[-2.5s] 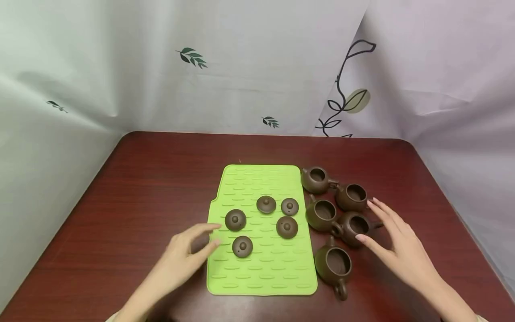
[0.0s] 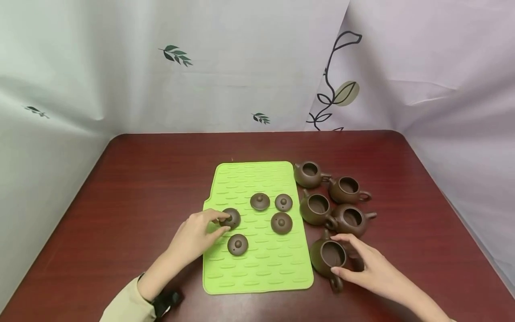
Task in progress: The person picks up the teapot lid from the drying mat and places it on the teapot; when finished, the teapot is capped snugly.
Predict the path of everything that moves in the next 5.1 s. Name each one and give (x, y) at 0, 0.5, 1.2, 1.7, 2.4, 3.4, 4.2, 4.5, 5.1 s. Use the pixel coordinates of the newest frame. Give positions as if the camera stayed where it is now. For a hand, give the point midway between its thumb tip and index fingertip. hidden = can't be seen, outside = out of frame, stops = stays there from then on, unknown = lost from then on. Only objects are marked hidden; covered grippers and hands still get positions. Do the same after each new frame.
brown clay teapot lid: (230, 218) (230, 217) (234, 214) (274, 232) (329, 249) (333, 255) stops
left hand: (225, 226) (226, 220) (231, 214) (272, 234) (331, 252) (341, 256) (341, 257) (321, 240) (285, 230)
right hand: (331, 257) (330, 259) (331, 259) (332, 259) (332, 259) (334, 260) (336, 261) (338, 259) (351, 224)

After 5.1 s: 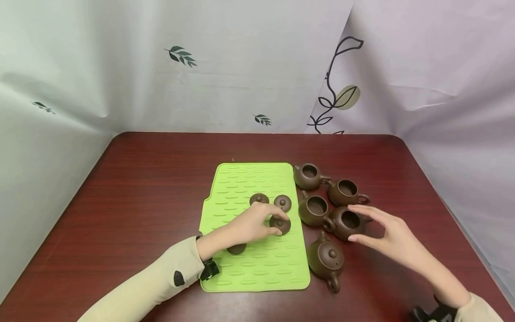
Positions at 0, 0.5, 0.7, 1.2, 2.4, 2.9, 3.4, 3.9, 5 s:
brown clay teapot lid: (282, 203) (282, 203) (282, 203) (282, 203) (287, 201) (321, 204) (350, 214) (354, 217) (349, 224)
left hand: (283, 230) (279, 227) (278, 226) (279, 210) (287, 202) (320, 205) (352, 214) (356, 221) (300, 202)
right hand: (348, 226) (344, 222) (345, 222) (344, 222) (345, 222) (343, 221) (346, 220) (346, 222) (337, 204)

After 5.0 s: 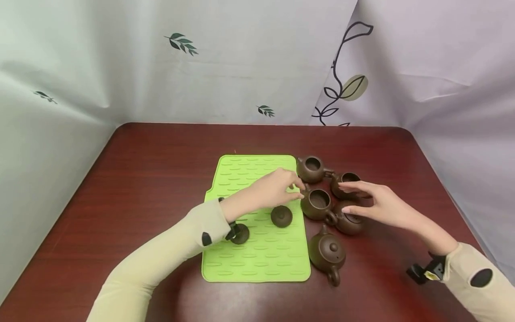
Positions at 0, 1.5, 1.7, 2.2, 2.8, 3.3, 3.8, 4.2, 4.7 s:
brown clay teapot lid: (281, 216) (282, 217) (282, 217) (293, 208) (313, 197) (320, 199) stops
left hand: (303, 196) (281, 223) (281, 221) (293, 212) (311, 198) (322, 198) (321, 201) (283, 197) (242, 225)
right hand: (341, 199) (312, 203) (312, 203) (313, 204) (313, 202) (313, 203) (313, 204) (311, 202) (328, 186)

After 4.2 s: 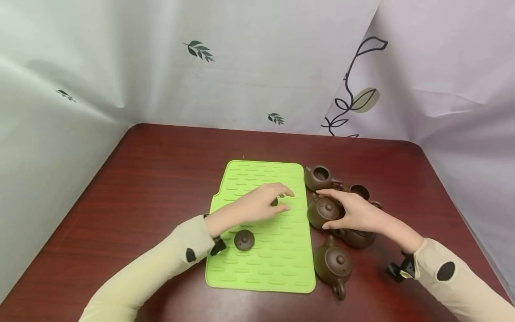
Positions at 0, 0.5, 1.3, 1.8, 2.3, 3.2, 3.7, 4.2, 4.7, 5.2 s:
brown clay teapot lid: (244, 240) (244, 240) (244, 240) (244, 240) (244, 240) (245, 241) (265, 206) (297, 171) (321, 172) (322, 174)
left hand: (291, 204) (249, 230) (247, 245) (246, 245) (245, 243) (244, 245) (264, 207) (298, 170) (324, 170) (325, 174)
right hand: (318, 210) (337, 195) (357, 192) (355, 196) (354, 197) (344, 191) (327, 179) stops

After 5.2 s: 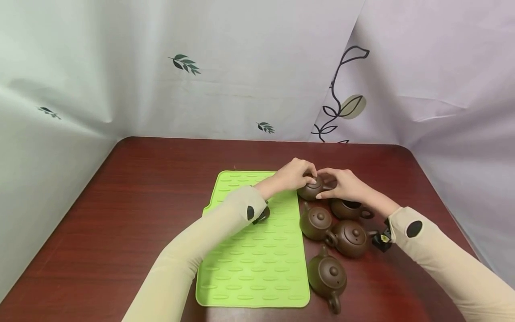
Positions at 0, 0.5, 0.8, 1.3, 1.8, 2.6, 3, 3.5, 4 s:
brown clay teapot lid: (262, 212) (262, 212) (262, 212) (260, 212) (262, 211) (315, 193) (341, 193) (352, 195) (352, 199)
left hand: (315, 181) (297, 179) (277, 195) (261, 211) (262, 212) (317, 193) (344, 192) (357, 193) (358, 199)
right hand: (314, 186) (319, 185) (336, 200) (350, 202) (348, 205) stops

